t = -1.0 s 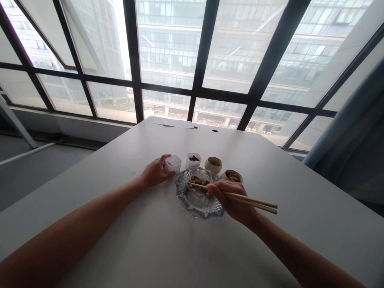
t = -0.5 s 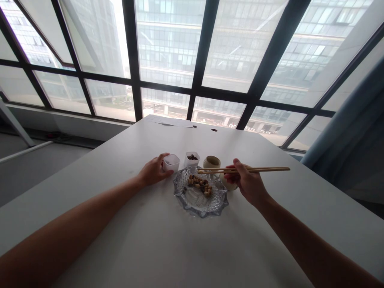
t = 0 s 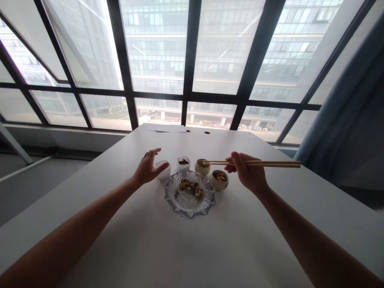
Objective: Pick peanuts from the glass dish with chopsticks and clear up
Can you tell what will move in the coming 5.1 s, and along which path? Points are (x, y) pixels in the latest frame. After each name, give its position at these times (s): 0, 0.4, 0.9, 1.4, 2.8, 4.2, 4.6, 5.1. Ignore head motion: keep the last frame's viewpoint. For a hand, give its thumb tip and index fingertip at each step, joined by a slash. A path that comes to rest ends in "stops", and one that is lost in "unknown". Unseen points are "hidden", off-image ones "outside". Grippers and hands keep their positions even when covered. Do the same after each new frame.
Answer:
pair of wooden chopsticks: (252, 163) (273, 153) (265, 155) (265, 155) (214, 195) (215, 194) (226, 171) (229, 170)
round ceramic cup of peanuts: (220, 179) (221, 179) (224, 179) (221, 179) (199, 177) stops
peanut: (205, 162) (226, 161) hidden hidden hidden hidden hidden hidden
left hand: (169, 164)/(163, 151) (225, 185)/(218, 167) (224, 191)/(221, 172) (219, 182)/(217, 168) (165, 171)/(162, 161) (165, 171)/(162, 161) (165, 171)/(162, 161) (167, 176)/(163, 161)
right hand: (231, 154)/(225, 162) (251, 143)/(245, 156) (247, 145)/(246, 161) (242, 149)/(239, 162) (191, 188)/(197, 200) (194, 188)/(196, 198) (215, 161)/(213, 170) (216, 161)/(214, 170)

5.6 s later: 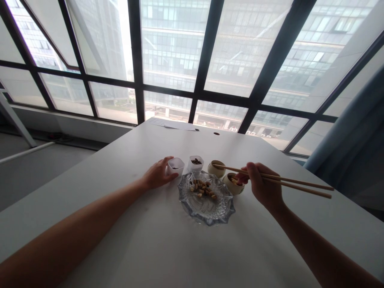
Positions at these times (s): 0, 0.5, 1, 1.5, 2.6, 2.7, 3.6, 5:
pair of wooden chopsticks: (271, 179) (276, 179) (214, 168) (240, 181) (231, 182) (227, 186) hidden hidden
right hand: (247, 164)/(243, 172) (250, 161)/(243, 170) (194, 161)/(195, 170) (218, 175)/(221, 189) (210, 173)/(215, 187) (208, 176)/(214, 191) unknown

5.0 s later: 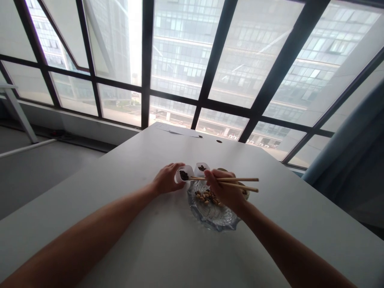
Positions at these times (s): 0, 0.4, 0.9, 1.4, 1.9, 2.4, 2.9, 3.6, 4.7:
pair of wooden chopsticks: hidden (260, 197) (256, 209) (263, 202) (252, 199) (271, 207) (256, 207) (264, 209) (250, 183)
clear plastic cup of black seeds: (184, 174) (184, 174) (184, 174) (184, 174) (184, 173) (183, 173) (177, 170) (179, 172) hidden
left hand: (183, 182)/(185, 166) (183, 182)/(184, 166) (183, 182)/(183, 166) (183, 182)/(183, 165) (183, 181)/(183, 166) (183, 180)/(181, 165) (181, 177)/(175, 163) (180, 179)/(178, 165) (203, 175)/(209, 158)

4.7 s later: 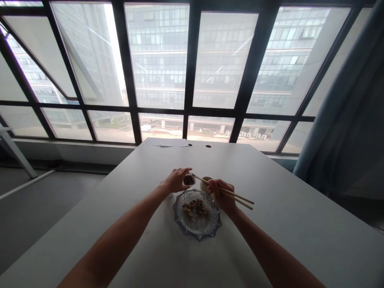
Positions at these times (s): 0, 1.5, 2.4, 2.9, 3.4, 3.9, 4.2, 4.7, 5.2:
pair of wooden chopsticks: (224, 190) (234, 196) (230, 199) (231, 200) (233, 194) (231, 204) (230, 205) (233, 191) (238, 191)
left hand: (189, 187)/(192, 170) (171, 192)/(165, 180) (171, 195)/(166, 181) stops
right hand: (210, 181)/(209, 189) (216, 190)/(220, 203) (211, 196)/(218, 208) (212, 197)/(218, 208) (217, 188)/(219, 199) (210, 201)/(217, 211) (210, 201)/(217, 210) (223, 183)/(224, 191) (225, 185)/(226, 193)

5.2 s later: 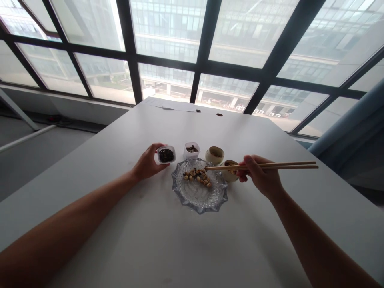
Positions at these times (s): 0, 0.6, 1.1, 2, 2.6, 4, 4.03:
pair of wooden chopsticks: (262, 166) (239, 151) (242, 170) (234, 183) (249, 173) (204, 173) (204, 174)
right hand: (245, 156)/(240, 166) (219, 140)/(218, 149) (221, 158)/(220, 170) (212, 178)/(217, 187) (240, 163)/(234, 171) (187, 166)/(188, 172) (186, 165)/(188, 172)

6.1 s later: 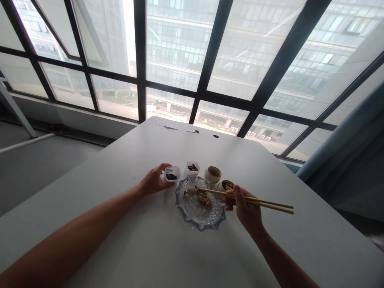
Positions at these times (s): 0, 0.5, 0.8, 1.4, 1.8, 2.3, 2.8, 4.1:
pair of wooden chopsticks: (245, 199) (250, 195) (252, 196) (205, 192) (220, 193) (225, 203) (243, 195) (269, 212)
left hand: (174, 183)/(172, 167) (174, 182)/(171, 167) (172, 181)/(171, 165) (174, 183)/(172, 168) (174, 183)/(172, 168) (174, 183)/(172, 168) (173, 183)/(171, 168) (197, 173)/(198, 159)
right hand: (234, 187)/(227, 194) (248, 182)/(240, 190) (248, 182)/(238, 189) (189, 184)/(189, 191) (205, 183)/(203, 193) (209, 194)/(210, 208) (239, 183)/(231, 192) (267, 199)/(247, 200)

